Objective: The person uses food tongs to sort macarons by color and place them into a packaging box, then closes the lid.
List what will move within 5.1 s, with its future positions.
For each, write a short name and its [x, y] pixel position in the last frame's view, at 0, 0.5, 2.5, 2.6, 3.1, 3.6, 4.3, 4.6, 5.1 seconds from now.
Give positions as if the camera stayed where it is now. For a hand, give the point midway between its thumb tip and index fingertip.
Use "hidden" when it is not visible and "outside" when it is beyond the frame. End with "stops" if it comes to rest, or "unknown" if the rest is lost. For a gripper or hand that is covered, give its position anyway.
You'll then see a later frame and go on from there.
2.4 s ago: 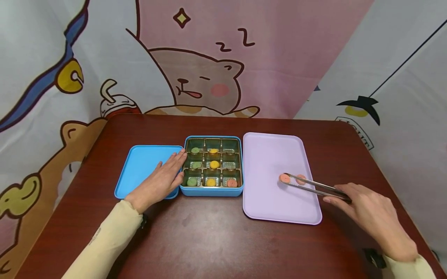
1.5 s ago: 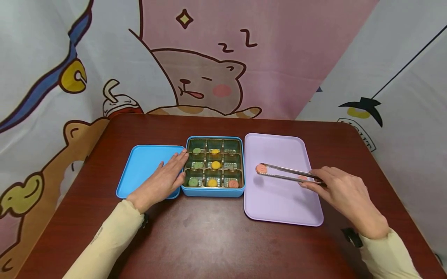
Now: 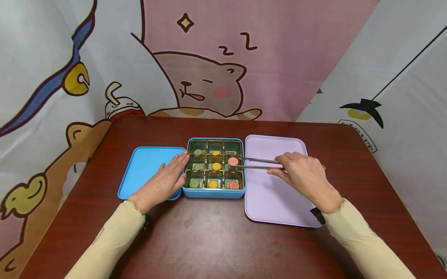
metal food tongs: [274, 164] [273, 164] [346, 194] [346, 194] [345, 195] [343, 193] [335, 188] [332, 186] [324, 179]
pink macaron: [303, 182] [303, 182] [303, 182] [303, 182] [304, 182] [301, 181] [293, 176] [290, 173] [282, 169]
right hand: [279, 169] [278, 168] [356, 200] [356, 201] [355, 201] [352, 200] [344, 194] [339, 191] [329, 185]

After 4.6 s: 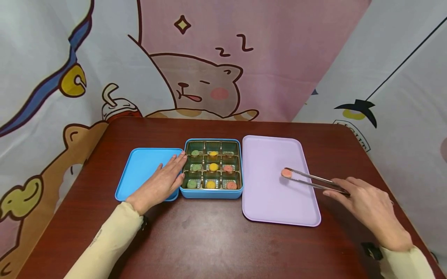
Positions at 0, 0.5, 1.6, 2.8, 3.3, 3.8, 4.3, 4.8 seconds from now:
metal food tongs: [328, 184] [320, 179] [291, 161] [270, 148] [267, 148] [277, 149] [298, 161] [320, 171]
pink macaron: [286, 173] [278, 168] [249, 156] [230, 147] [230, 154] stops
right hand: [335, 190] [325, 183] [297, 164] [271, 151] [269, 150] [281, 153] [303, 166] [324, 177]

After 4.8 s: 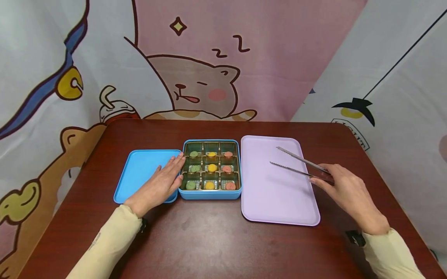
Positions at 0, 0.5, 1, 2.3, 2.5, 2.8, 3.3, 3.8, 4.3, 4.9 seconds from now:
metal food tongs: [316, 171] [338, 178] [357, 186] [359, 194] [360, 194] [363, 198] stops
right hand: [322, 177] [345, 182] [363, 189] [366, 195] [366, 193] [358, 184] [317, 178] [274, 185] [255, 192] [246, 195]

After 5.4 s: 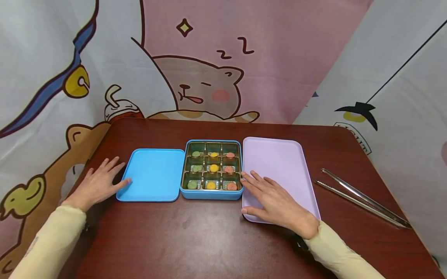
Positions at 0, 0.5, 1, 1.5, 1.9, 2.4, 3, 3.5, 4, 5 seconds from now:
blue square box lid: [151, 175] [148, 175] [146, 176] [141, 171] [139, 165] [141, 145] [174, 138] [195, 143] [216, 151] [215, 152]
left hand: [130, 173] [126, 174] [122, 164] [118, 152] [117, 143] [118, 130] [160, 127] [193, 138] [208, 156] [179, 140]

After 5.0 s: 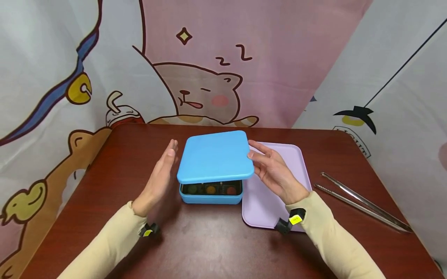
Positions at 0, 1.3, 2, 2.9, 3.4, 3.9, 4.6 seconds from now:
blue square box lid: [215, 156] [212, 164] [213, 167] [212, 168] [213, 169] [213, 169] hidden
left hand: [179, 144] [186, 152] [190, 156] [191, 157] [198, 162] [205, 166] unknown
right hand: [253, 147] [245, 159] unknown

